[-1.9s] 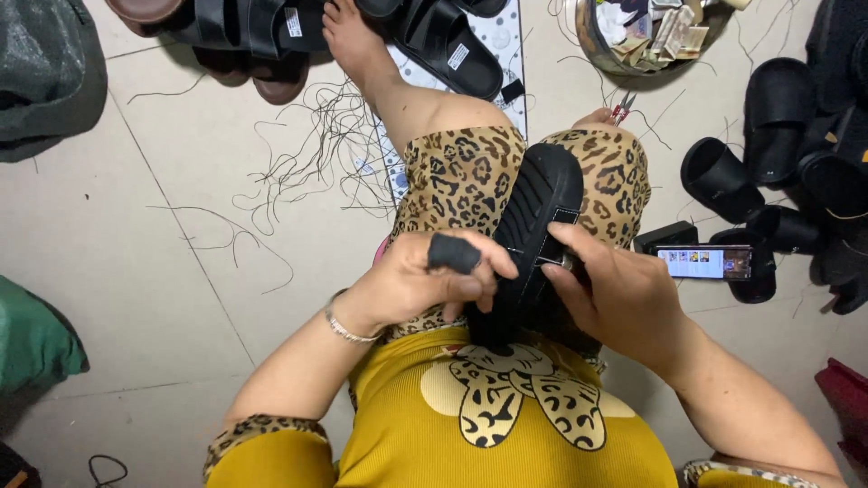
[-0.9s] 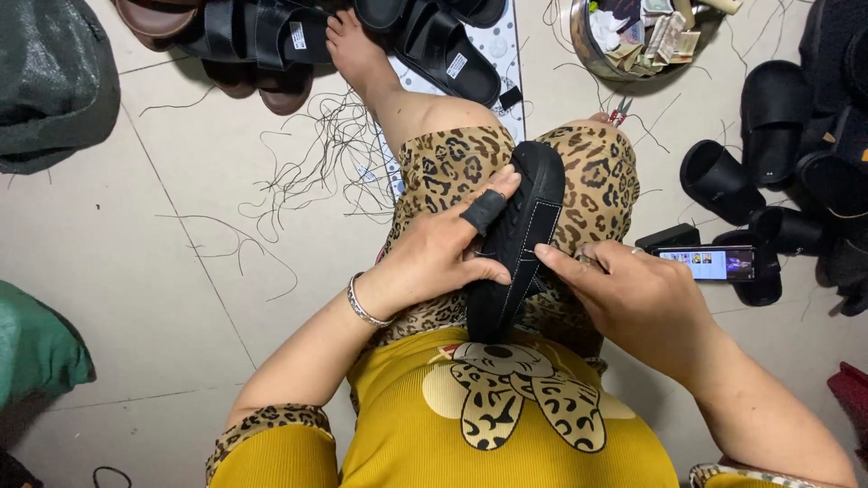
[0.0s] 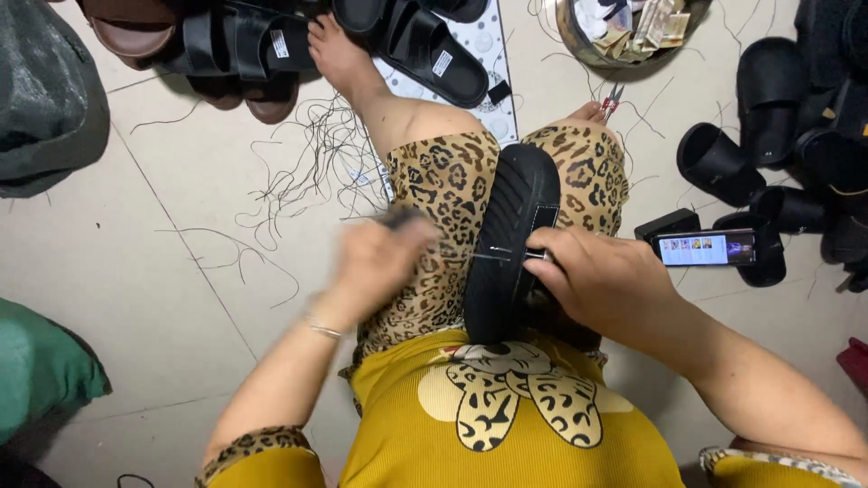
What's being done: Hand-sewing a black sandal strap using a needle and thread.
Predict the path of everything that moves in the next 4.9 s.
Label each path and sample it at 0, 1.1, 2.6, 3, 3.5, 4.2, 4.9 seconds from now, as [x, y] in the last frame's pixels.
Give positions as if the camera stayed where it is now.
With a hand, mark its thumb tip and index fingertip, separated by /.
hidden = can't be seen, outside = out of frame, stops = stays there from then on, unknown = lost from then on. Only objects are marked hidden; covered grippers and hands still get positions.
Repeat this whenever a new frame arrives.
black sandal with white stitching: [511, 241] [523, 267] [523, 267] [523, 267] [523, 267] [523, 267] [523, 235]
sewing awl with metal collar: [537, 253] [665, 288] [548, 276] [552, 274] hidden hidden [597, 261]
white sewing thread: [468, 253] [507, 259] [500, 261] [492, 269] [493, 271] [531, 226] [492, 242]
left hand: [430, 233]/[429, 232] [459, 256]/[464, 228] [517, 354]/[501, 353] [501, 307]/[490, 311] [468, 280]/[477, 293] [518, 109]/[539, 115] [503, 270]/[514, 167]
right hand: [525, 266]/[535, 239] [655, 314]/[637, 254] [522, 282]/[496, 270] [529, 280]/[505, 271] [531, 266]/[519, 268] [567, 319]/[558, 327] [567, 282]/[552, 236]

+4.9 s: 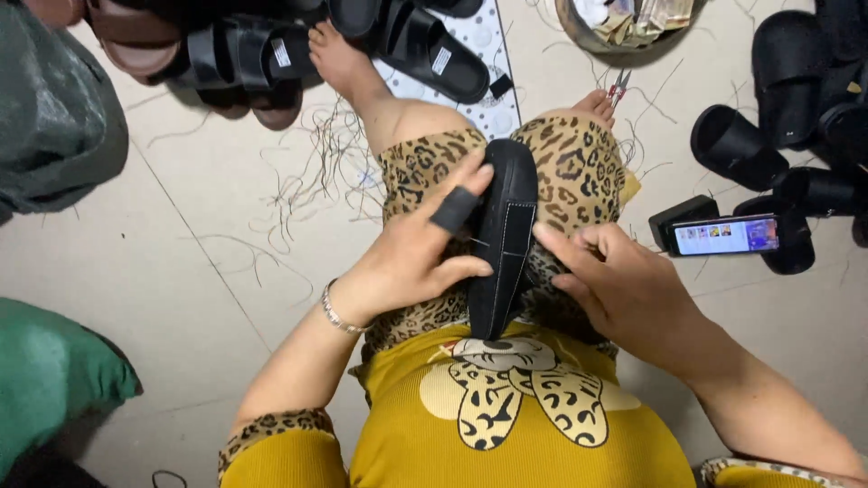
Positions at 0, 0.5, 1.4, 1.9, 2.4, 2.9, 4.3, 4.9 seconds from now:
sewing awl with metal collar: [591, 255] [571, 250] [526, 261] [636, 275] [600, 270] [525, 311] [509, 284] [595, 262]
white sewing thread: [480, 244] [480, 244] [484, 249] [475, 240] [507, 253] [505, 294] [452, 350] [517, 256]
left hand: [492, 272]/[490, 169] [495, 276]/[491, 165] [439, 272]/[449, 264] [443, 219]/[437, 208] [500, 297]/[489, 313] [476, 380]/[479, 350] [425, 353]/[431, 338] [429, 274]/[457, 277]
right hand: [561, 278]/[543, 232] [565, 275]/[529, 244] [517, 264]/[520, 218] [610, 294]/[586, 242] [560, 281]/[552, 259] [529, 324]/[524, 302] [484, 278]/[471, 264] [547, 245]/[553, 210]

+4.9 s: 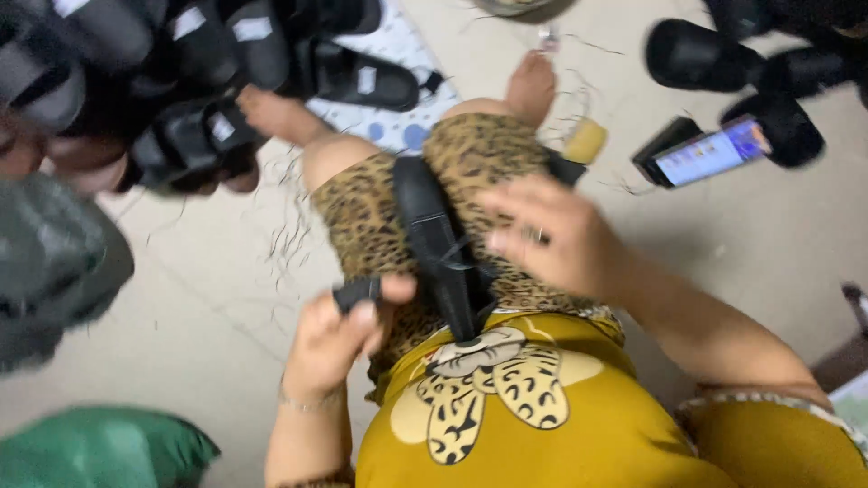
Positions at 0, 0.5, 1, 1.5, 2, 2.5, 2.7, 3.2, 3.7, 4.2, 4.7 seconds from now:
black sandal with white stitching: [441, 248] [441, 248] [419, 239] [436, 230] [434, 228] [443, 235] stops
sewing awl with metal collar: [534, 236] [519, 231] [503, 227] [496, 221] [466, 220] [591, 217] [543, 227] [500, 233] [543, 192] [586, 151] [630, 110]
white sewing thread: [450, 258] [343, 210] [399, 242] [399, 242] [389, 237] [443, 235] [459, 237] [458, 264] [450, 235] [432, 246] [436, 227]
left hand: [368, 304]/[402, 295] [218, 107]/[266, 100] [412, 265]/[362, 171] [442, 264]/[391, 160] [371, 293]/[379, 280] [375, 252]/[382, 247] [473, 279]/[473, 295] [466, 317]/[461, 327] [391, 270]/[387, 291] [326, 140]/[326, 150] [223, 150]/[214, 163]
right hand: [484, 234]/[474, 200] [495, 185]/[525, 227] [500, 256]/[457, 235] [512, 258]/[459, 220] [467, 237]/[451, 197] [576, 250]/[543, 210] [489, 243]/[498, 247] [470, 259]/[468, 259] [634, 45]/[641, 28] [501, 271]/[494, 267] [603, 120]/[609, 56]

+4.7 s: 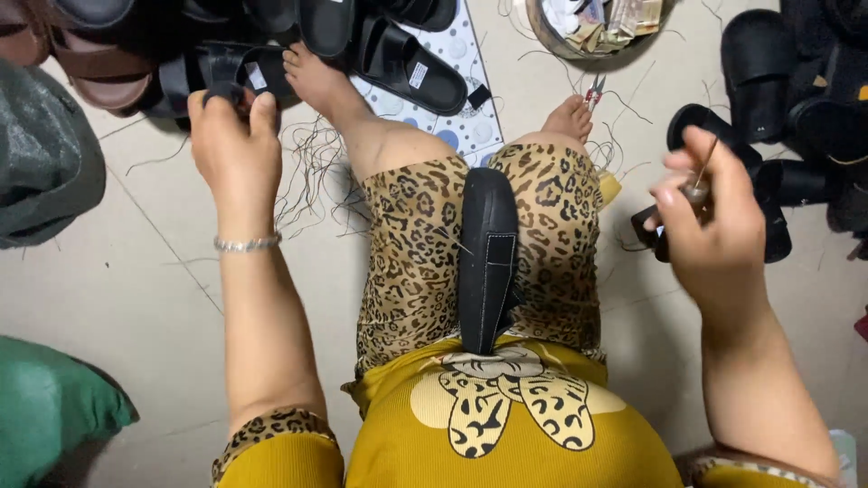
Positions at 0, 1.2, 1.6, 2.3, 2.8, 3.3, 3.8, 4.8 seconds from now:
sewing awl with metal collar: [696, 192] [528, 240] [686, 250] [571, 272] [596, 248] [619, 226] [646, 202] [567, 238]
white sewing thread: [458, 244] [471, 241] [494, 248] [498, 261] [483, 233] [510, 253] [461, 228] [473, 237]
left hand: [264, 101]/[250, 111] [431, 303]/[428, 298] [433, 233]/[433, 224] [504, 318]/[473, 326] [418, 265]/[417, 217] [465, 231]/[490, 211] [300, 93]/[332, 118] [486, 266]/[485, 168]
right hand: [667, 193]/[691, 138] [517, 250]/[526, 217] [650, 272]/[613, 217] [517, 277]/[513, 269] [506, 232]/[500, 238] [536, 269]/[526, 258] [597, 206]/[596, 243] [559, 265]/[520, 228]

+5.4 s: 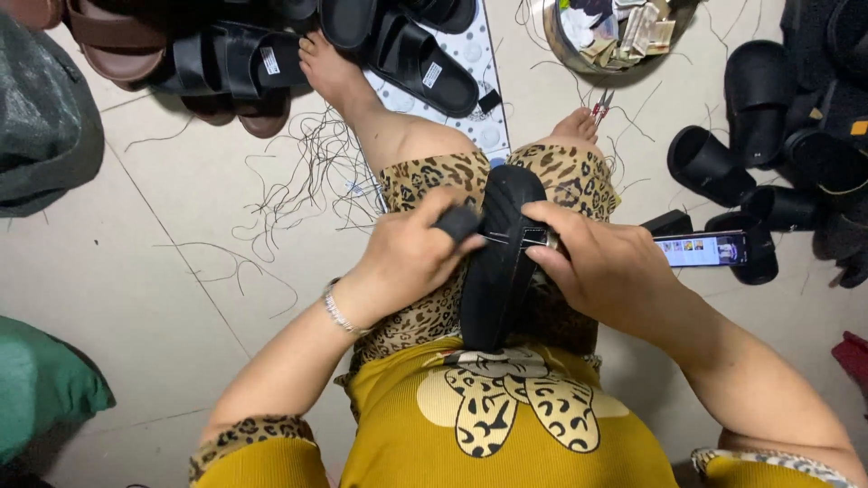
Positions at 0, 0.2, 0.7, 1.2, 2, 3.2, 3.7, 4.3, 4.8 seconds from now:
black sandal with white stitching: [502, 256] [507, 253] [526, 251] stops
sewing awl with metal collar: [548, 239] [557, 242] [677, 275] [610, 246] [585, 251] [561, 281] [582, 238] [644, 220] [704, 203]
white sewing thread: [494, 237] [505, 236] [531, 245] [531, 239] [529, 251] [545, 242] [547, 235] [553, 258] [509, 215]
left hand: [475, 236]/[468, 215] [464, 269]/[466, 270] [459, 223]/[472, 221] [519, 281]/[499, 298] [525, 283]/[504, 299] [526, 296]/[491, 303] [527, 296]/[520, 298] [523, 177]/[531, 168] [380, 26]/[399, 54]
right hand: [538, 248]/[541, 206] [545, 249]/[551, 205] [659, 300]/[635, 238] [570, 258]/[572, 238] [562, 246]/[547, 264] [571, 269]/[566, 268] [566, 213]/[557, 212] [562, 296]/[553, 281] [678, 179]/[672, 164]

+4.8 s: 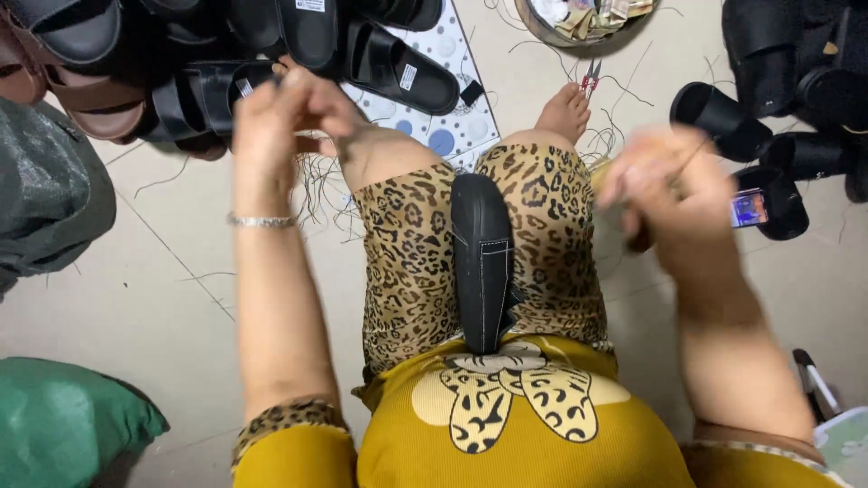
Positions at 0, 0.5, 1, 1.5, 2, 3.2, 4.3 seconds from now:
sewing awl with metal collar: [667, 190] [559, 245] [564, 250] [519, 240] [612, 230] [571, 252] [571, 274]
white sewing thread: [458, 241] [457, 249] [457, 249] [456, 246] [492, 252] [527, 277] [516, 280]
left hand: [306, 74]/[331, 96] [470, 280]/[470, 169] [486, 272]/[479, 174] [442, 289]/[436, 288] [443, 253]/[448, 226] [506, 303]/[499, 297] [511, 327]/[496, 336]
right hand: [633, 169]/[627, 152] [554, 273]/[506, 244] [564, 279]/[513, 238] [509, 254]/[508, 216] [625, 251]/[590, 213] [528, 266]/[522, 222] [539, 266]/[524, 250]

